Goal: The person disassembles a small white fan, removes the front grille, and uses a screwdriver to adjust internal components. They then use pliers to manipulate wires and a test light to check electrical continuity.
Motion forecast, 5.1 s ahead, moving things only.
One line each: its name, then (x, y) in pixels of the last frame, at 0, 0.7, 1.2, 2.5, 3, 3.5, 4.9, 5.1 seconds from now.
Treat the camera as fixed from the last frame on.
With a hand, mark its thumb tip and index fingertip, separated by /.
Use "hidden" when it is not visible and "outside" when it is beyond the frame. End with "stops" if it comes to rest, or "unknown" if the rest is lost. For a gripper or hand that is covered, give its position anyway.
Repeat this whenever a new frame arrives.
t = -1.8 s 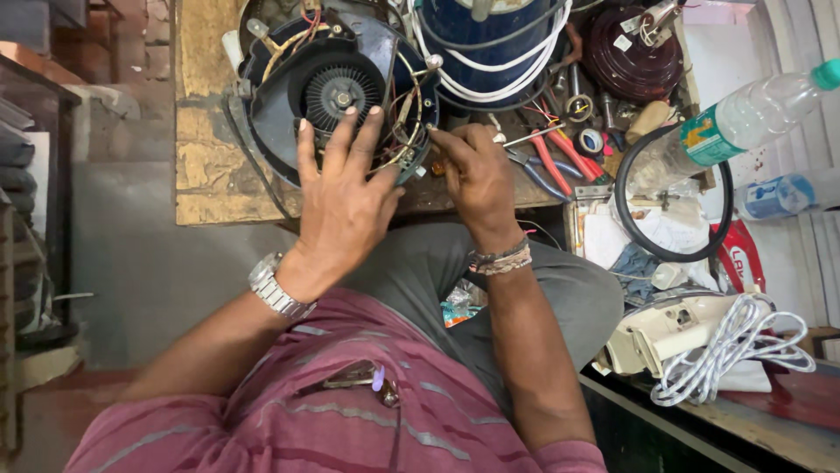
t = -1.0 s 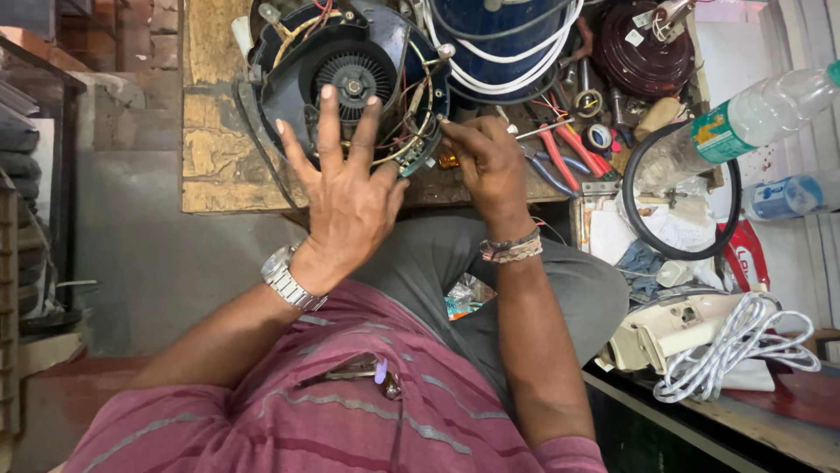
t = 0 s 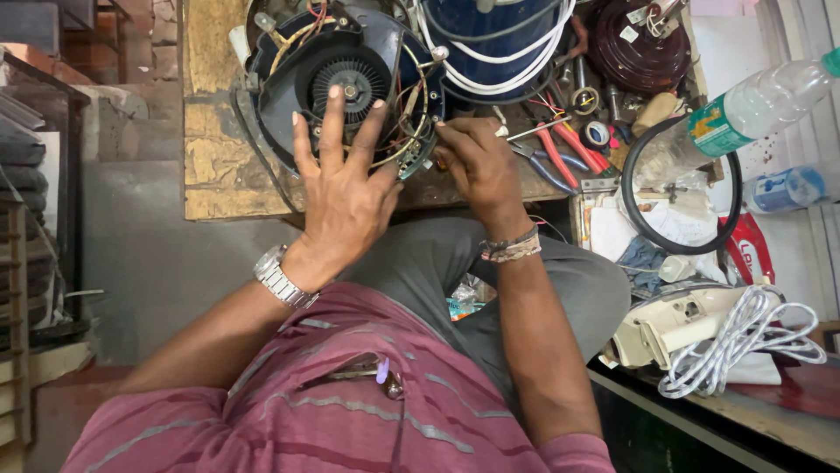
white vented plastic base cover: (291, 11) (291, 11) (291, 11) (291, 11) (291, 11) (291, 11) outside outside
left hand: (396, 183)/(398, 165) (394, 185)/(390, 172) (401, 184)/(392, 171) (395, 189)/(380, 177) (330, 125)/(329, 109) (224, 14)/(219, 21) outside outside
right hand: (440, 150)/(439, 124) (434, 155)/(434, 129) (440, 156)/(431, 130) (445, 139)/(437, 122) (502, 132)/(512, 110) (509, 139)/(505, 140) (498, 137)/(499, 137) (441, 109)/(448, 96)

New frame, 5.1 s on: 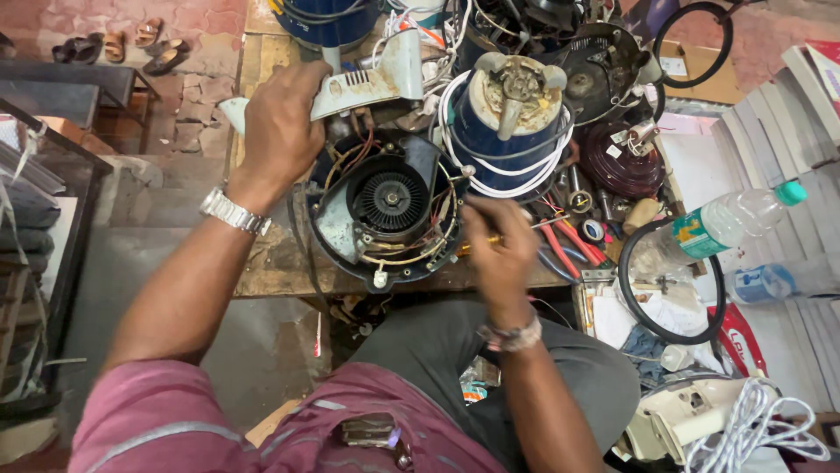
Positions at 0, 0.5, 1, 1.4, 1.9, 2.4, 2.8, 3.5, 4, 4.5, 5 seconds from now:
white vented plastic base cover: (344, 92) (349, 96) (350, 106) (344, 98) (352, 108) (340, 102) (353, 105) (346, 102) (336, 105) stops
left hand: (308, 108)/(324, 69) (310, 117)/(330, 78) (317, 117)/(335, 89) (319, 119)/(333, 82) (319, 120)/(341, 93) (315, 113)/(327, 75) (325, 119)/(339, 77) (322, 116)/(337, 82) (298, 125)/(323, 89) (290, 125)/(315, 96) (288, 131)/(313, 103)
right hand: (467, 212)/(473, 202) (367, 134)/(378, 137) (363, 135)/(376, 145) (370, 135)/(383, 137) (367, 137)/(380, 148) (357, 138)/(371, 131) (359, 137)/(376, 133) (371, 145)/(376, 139) (598, 233)/(599, 228) (552, 266)/(559, 260) (556, 256)/(557, 247)

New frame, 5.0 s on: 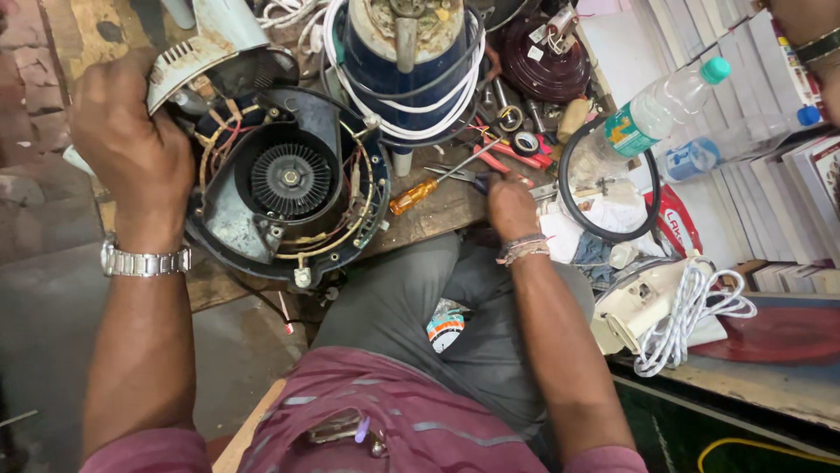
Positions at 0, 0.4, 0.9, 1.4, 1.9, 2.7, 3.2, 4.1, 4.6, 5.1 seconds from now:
white vented plastic base cover: (184, 63) (187, 64) (184, 66) (186, 65) (177, 76) (158, 77) (168, 84) (169, 85) (164, 90) (151, 75)
blue-handled long-nose pliers: (478, 181) (464, 177) (469, 186) (535, 187) (366, 140) (241, 106) (261, 131) (255, 113) (249, 130) (268, 122)
left hand: (135, 118)/(151, 73) (139, 117)/(153, 73) (140, 112)/(160, 65) (150, 112)/(162, 63) (172, 92)/(168, 41) (192, 85)/(191, 42) (192, 98)/(198, 51) (192, 90)/(195, 49) (198, 88)/(200, 47) (165, 84)/(174, 29)
right hand: (496, 181)/(496, 171) (484, 183)/(474, 161) (477, 194)/(481, 182) (539, 230)/(531, 178) (437, 168)/(434, 148) (302, 131)/(316, 110) (292, 171)/(315, 149) (300, 143)/(323, 109) (277, 161)/(305, 139) (319, 156)/(327, 128)

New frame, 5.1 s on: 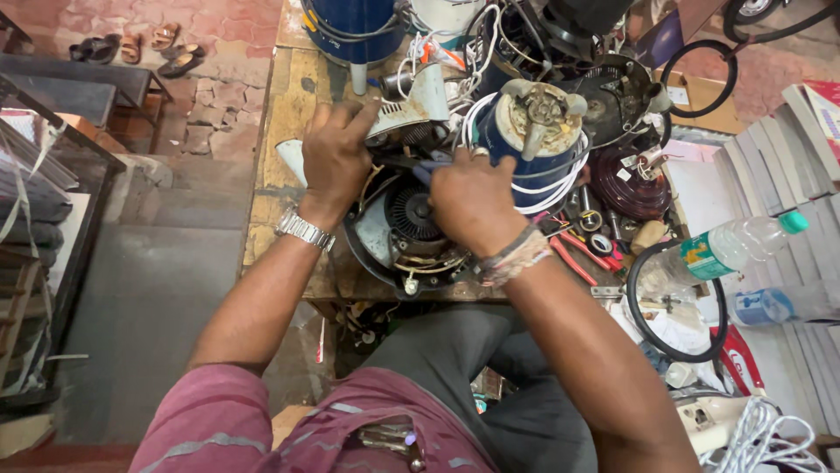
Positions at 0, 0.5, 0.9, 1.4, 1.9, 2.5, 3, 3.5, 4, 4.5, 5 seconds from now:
white vented plastic base cover: (387, 118) (387, 117) (395, 114) (392, 103) (371, 84) (358, 109) (369, 116) stops
blue-handled long-nose pliers: (423, 167) (452, 157) (417, 152) (421, 166) (485, 185) (594, 286) (558, 251) (554, 226) stops
left hand: (357, 126)/(381, 94) (365, 129)/(384, 104) (377, 127)/(392, 102) (337, 106)/(358, 64) (337, 101)/(361, 77) (355, 170)/(368, 151) (372, 196)/(375, 149) (375, 180)/(382, 158) (391, 152)/(389, 146) (422, 143)/(418, 130) (401, 153)/(414, 133)
right hand: (436, 204)/(449, 185) (476, 198)/(493, 181) (422, 182)/(442, 165) (426, 198)/(436, 196) (501, 244)/(513, 215) (578, 312)/(589, 301) (521, 279)/(567, 251) (453, 168)/(447, 149) (405, 150)/(404, 144) (425, 158)/(440, 139) (417, 158)/(423, 131)

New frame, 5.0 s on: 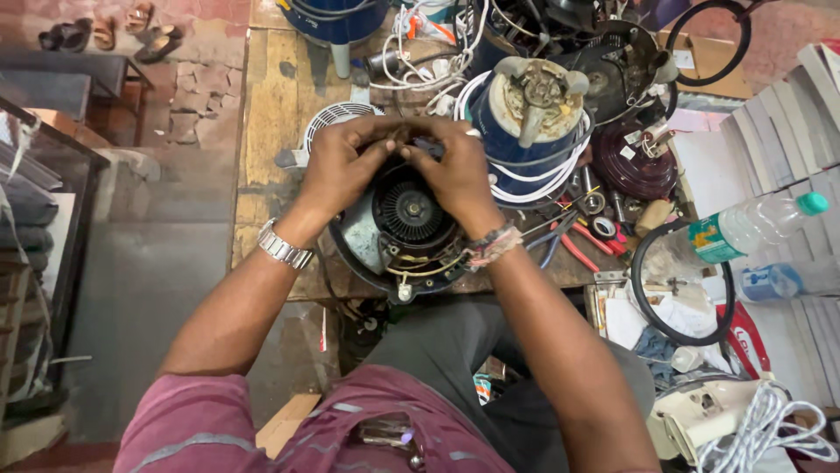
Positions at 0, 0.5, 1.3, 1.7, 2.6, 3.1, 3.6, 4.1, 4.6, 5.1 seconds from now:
left hand: (389, 144)/(401, 122) (381, 134)/(383, 120) (385, 131)/(395, 123) (385, 139)/(396, 122) (384, 156)/(415, 98) (387, 150)/(391, 135) (383, 149)/(390, 144) (389, 153)/(391, 122) (289, 174)/(288, 178) (383, 347)/(401, 334)
right hand: (406, 149)/(411, 119) (410, 138)/(410, 117) (412, 135)/(411, 123) (411, 143)/(408, 129) (423, 147)/(413, 142) (414, 145)/(421, 117) (418, 147)/(414, 137) (429, 151)/(431, 126) (531, 300)/(538, 285) (469, 333)/(467, 323)

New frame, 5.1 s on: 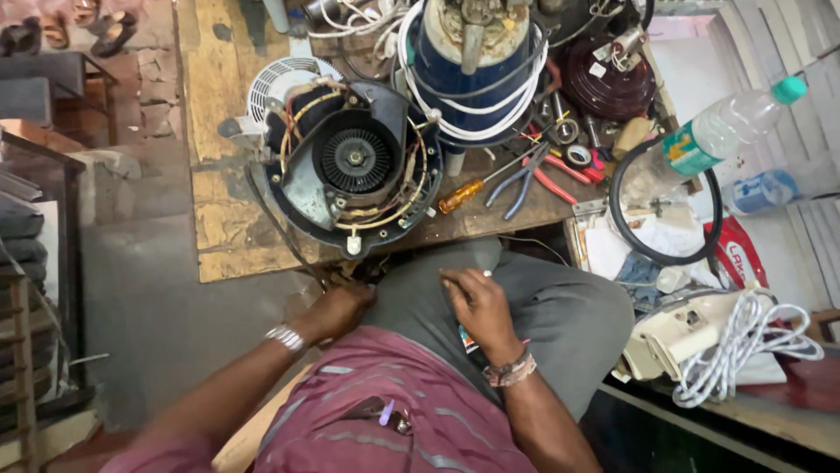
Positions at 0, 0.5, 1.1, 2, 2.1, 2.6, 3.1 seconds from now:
black power cord: (295, 250) (283, 257) (336, 321) (279, 333) (277, 312) (375, 424) (394, 349)
left hand: (369, 307)/(385, 293) (316, 334)/(316, 325) (341, 329)/(341, 334) (221, 370)/(230, 364) (181, 359)/(196, 343) (254, 358)/(293, 220) (317, 351)/(340, 310)
right hand: (447, 282)/(444, 273) (450, 286)/(446, 275) (410, 319)/(406, 297) (396, 324)/(383, 318) (403, 322)/(384, 317) (563, 392)/(521, 328) (445, 361)/(446, 344)

